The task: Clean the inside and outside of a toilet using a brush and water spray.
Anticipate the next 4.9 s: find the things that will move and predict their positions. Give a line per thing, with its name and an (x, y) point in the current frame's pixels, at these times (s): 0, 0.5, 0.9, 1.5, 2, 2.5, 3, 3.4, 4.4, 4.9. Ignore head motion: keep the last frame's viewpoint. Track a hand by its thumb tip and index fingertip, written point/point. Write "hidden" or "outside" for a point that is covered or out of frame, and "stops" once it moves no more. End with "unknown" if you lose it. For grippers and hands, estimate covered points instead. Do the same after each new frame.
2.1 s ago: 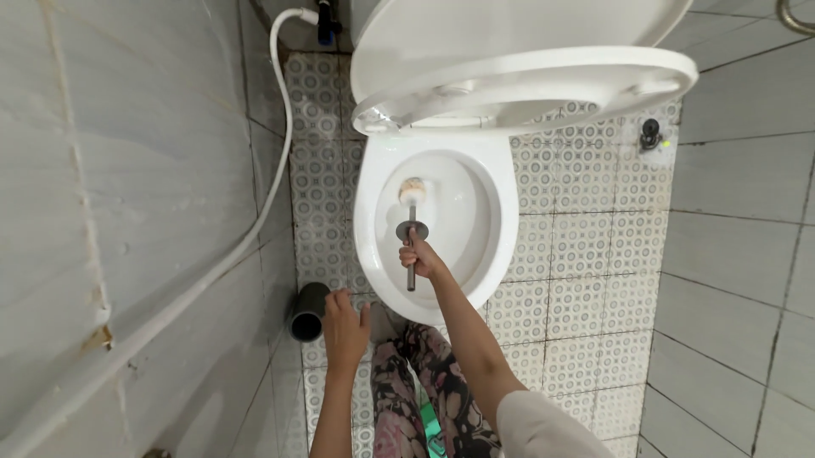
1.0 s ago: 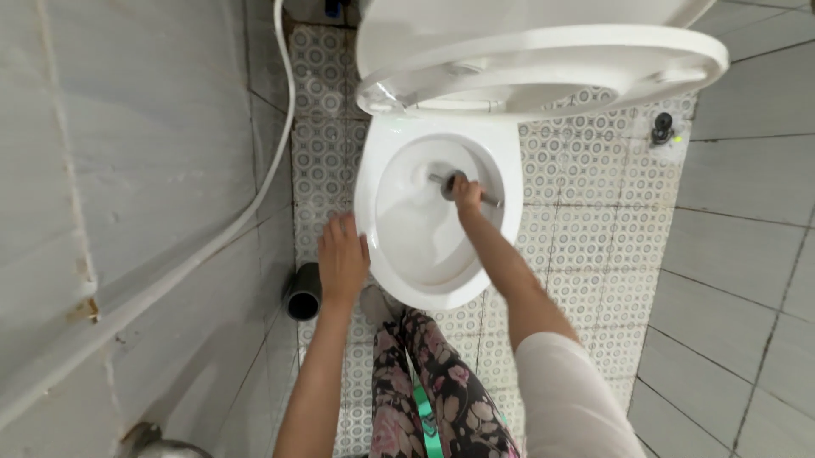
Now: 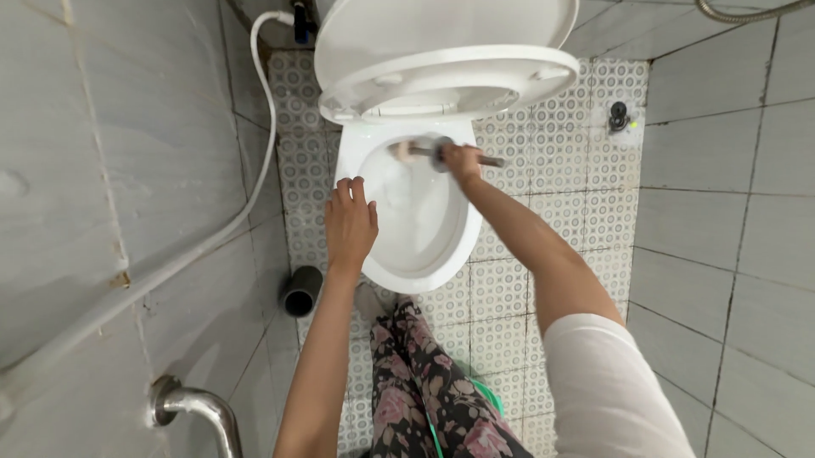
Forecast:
toilet brush with metal handle: (442, 154) (402, 198) (408, 258) (327, 323) (302, 324) (294, 317) (287, 307) (282, 299) stops
white bidet sprayer with hose: hidden outside outside outside outside outside outside outside (40, 272) (158, 204)
left hand: (372, 203)/(359, 181) (359, 243)/(340, 224) (322, 304)/(301, 290) (275, 382)/(262, 372) (279, 373)/(265, 367) (278, 385)/(261, 380) (250, 415)/(224, 392) (220, 446)/(193, 438) outside unknown
right hand: (467, 177)/(458, 168) (400, 195)/(397, 216) (404, 274)/(411, 293) (327, 341)/(340, 338) (308, 349)/(308, 342) (284, 332)/(295, 334) outside outside unknown

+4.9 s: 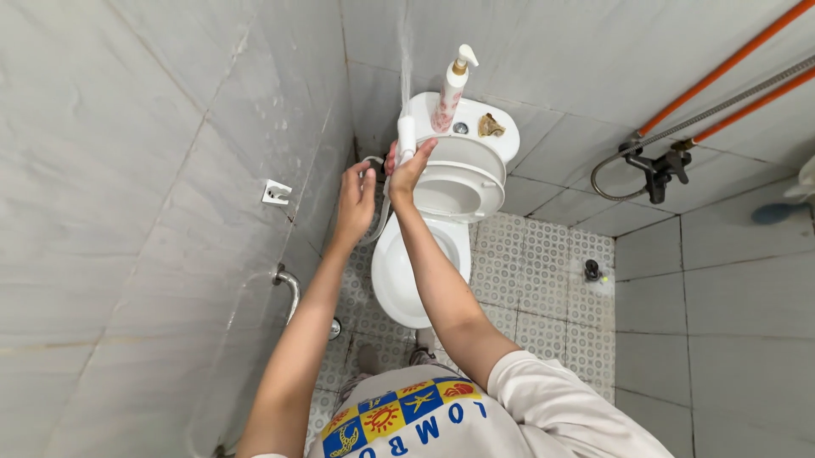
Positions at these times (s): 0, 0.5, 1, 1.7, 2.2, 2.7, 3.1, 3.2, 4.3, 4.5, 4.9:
white bidet sprayer with hose: (406, 140) (422, 199) (470, 224) (483, 219) (484, 229) (472, 227) (450, 229) (444, 232) (464, 270) (476, 275) (486, 277)
left hand: (370, 172)/(365, 164) (418, 214)/(416, 208) (459, 238)/(447, 249) (470, 228)/(458, 230) (471, 240)/(460, 237) (458, 243)/(449, 242) (437, 248)/(428, 248) (431, 251)/(422, 252) (449, 279)/(439, 281) (463, 283)/(453, 283) (473, 283)/(462, 283)
right hand: (437, 141)/(394, 151) (451, 194)/(422, 193) (514, 219)/(473, 220) (526, 210)/(488, 207) (516, 231)/(492, 222) (503, 226)/(479, 222) (481, 226)/(457, 224) (475, 228)/(449, 227) (491, 273)/(470, 266) (506, 283)/(486, 273) (516, 284)/(497, 275)

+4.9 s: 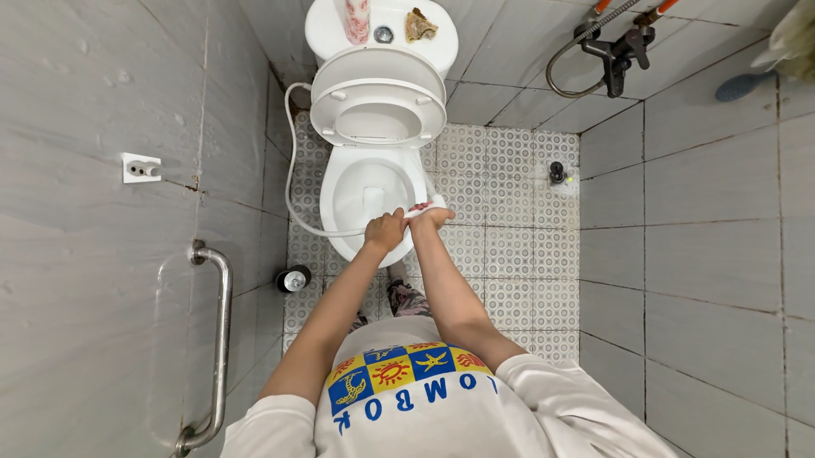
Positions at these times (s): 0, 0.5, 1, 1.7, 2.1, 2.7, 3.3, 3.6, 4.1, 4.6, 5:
white bidet sprayer with hose: (425, 207) (404, 178) (393, 183) (367, 182) (364, 173) (444, 127) (455, 109) (430, 92) (408, 120) (404, 179) (391, 185)
white toilet seat ring: (377, 116) (377, 116) (377, 116) (377, 116) (377, 116) (372, 93) (373, 144) (374, 153) (385, 157) stops
left hand: (407, 218)/(396, 219) (382, 201)/(372, 202) (375, 209)/(366, 210) (354, 214)/(347, 217) (353, 206)/(345, 212) (381, 90)/(375, 52) (379, 171)/(384, 157) (382, 174)/(384, 168) (369, 190)/(373, 172) (370, 191)/(362, 181) (368, 147)/(377, 148)
right hand: (454, 213)/(431, 206) (427, 177)/(407, 178) (418, 177)/(395, 180) (395, 172)/(368, 180) (393, 158)/(364, 169) (473, 108)/(444, 121) (485, 87)/(455, 104) (457, 65)/(428, 90) (427, 92)/(404, 124) (419, 156)/(400, 186) (407, 167)/(388, 195)

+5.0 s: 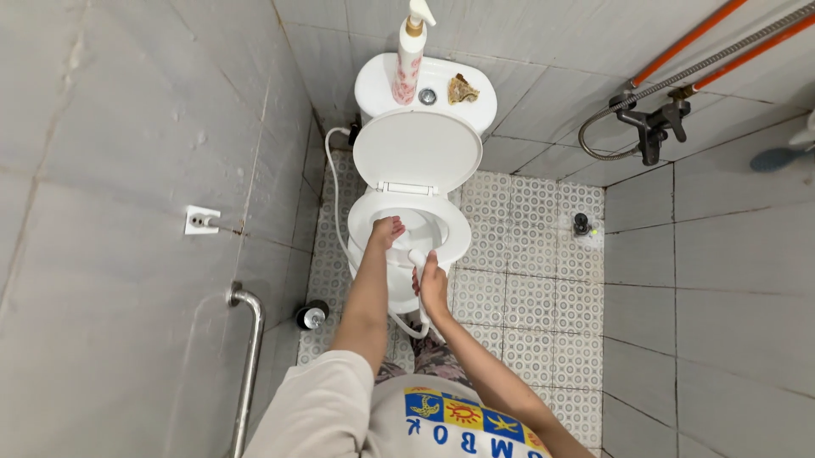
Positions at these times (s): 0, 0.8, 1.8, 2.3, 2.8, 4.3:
white bidet sprayer with hose: (419, 267) (405, 255) (446, 245) (482, 273) (496, 295) (400, 318)
white toilet seat ring: (409, 228) (413, 229) (427, 264) (427, 264) (427, 264) (415, 266)
left hand: (395, 212)/(403, 212) (393, 216)/(399, 216) (441, 302)/(437, 311) (453, 319)/(444, 326) (456, 325)/(446, 328) (384, 325)/(377, 294)
right hand: (437, 251)/(414, 276) (419, 235)/(402, 266) (470, 221)/(443, 244) (512, 259)/(484, 269) (530, 292)/(502, 293) (417, 309)/(396, 323)

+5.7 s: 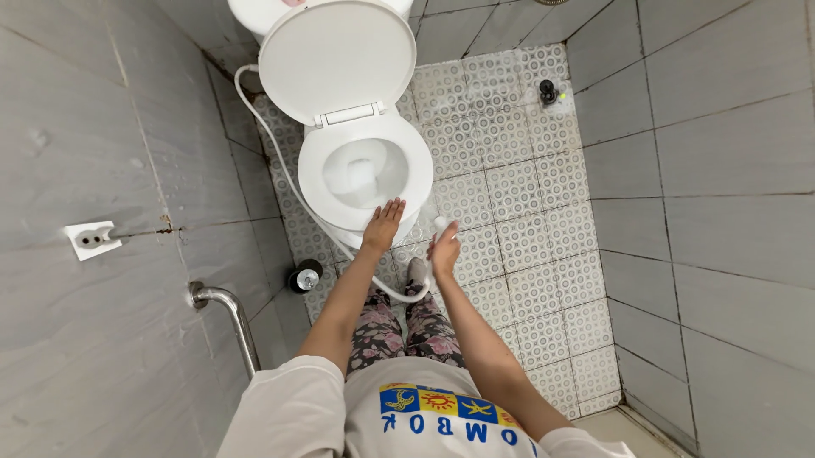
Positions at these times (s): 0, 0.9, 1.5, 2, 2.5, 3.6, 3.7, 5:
white bidet sprayer with hose: (439, 235) (439, 195) (435, 170) (399, 177) (481, 186) (508, 78) (497, 62) outside
left hand: (384, 229)/(403, 200) (380, 227)/(401, 199) (375, 227)/(384, 204) (362, 205)/(361, 199) (379, 127)/(378, 111) outside outside outside
right hand: (458, 219)/(431, 240) (463, 183)/(433, 200) (465, 162)/(427, 176) (424, 164)/(393, 186) (515, 172)/(477, 182) (543, 63)/(499, 81) (532, 47)/(490, 66) outside

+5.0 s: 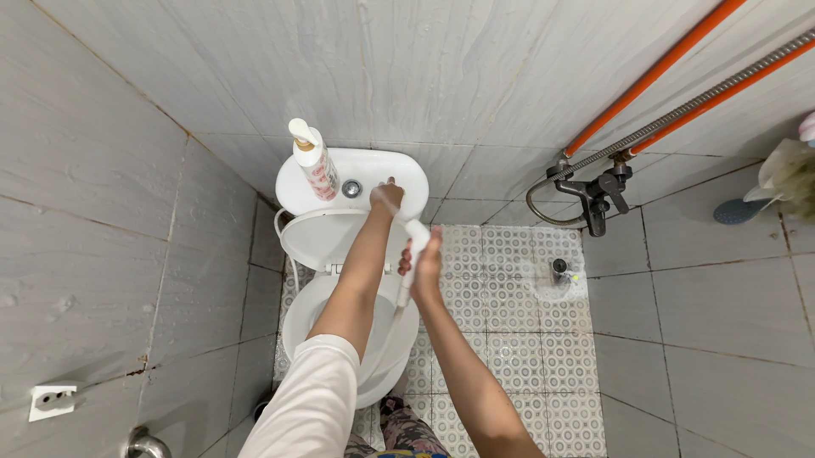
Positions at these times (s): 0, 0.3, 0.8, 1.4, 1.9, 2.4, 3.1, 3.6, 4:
white bidet sprayer with hose: (415, 244) (426, 242) (451, 266) (422, 269) (385, 266) (371, 263) (323, 260) (281, 260) (308, 259)
white and pink pump bottle: (316, 163) (316, 163) (316, 163) (316, 163) (316, 163) (307, 172) (285, 180) (225, 173) (238, 171)
left hand: (394, 197)/(399, 195) (395, 194)/(397, 193) (402, 199)/(400, 181) (393, 188)/(392, 191) (329, 196)/(290, 191) (299, 165)/(277, 151) (266, 175)/(241, 161) (199, 173)/(169, 153) (217, 178)/(190, 153)
right hand: (440, 229)/(411, 246) (449, 227)/(420, 244) (479, 257)/(447, 264) (450, 258)/(417, 271) (412, 248)/(383, 267) (394, 248)/(365, 266) (344, 247)/(318, 267) (297, 245)/(277, 274) (327, 249)/(302, 272)

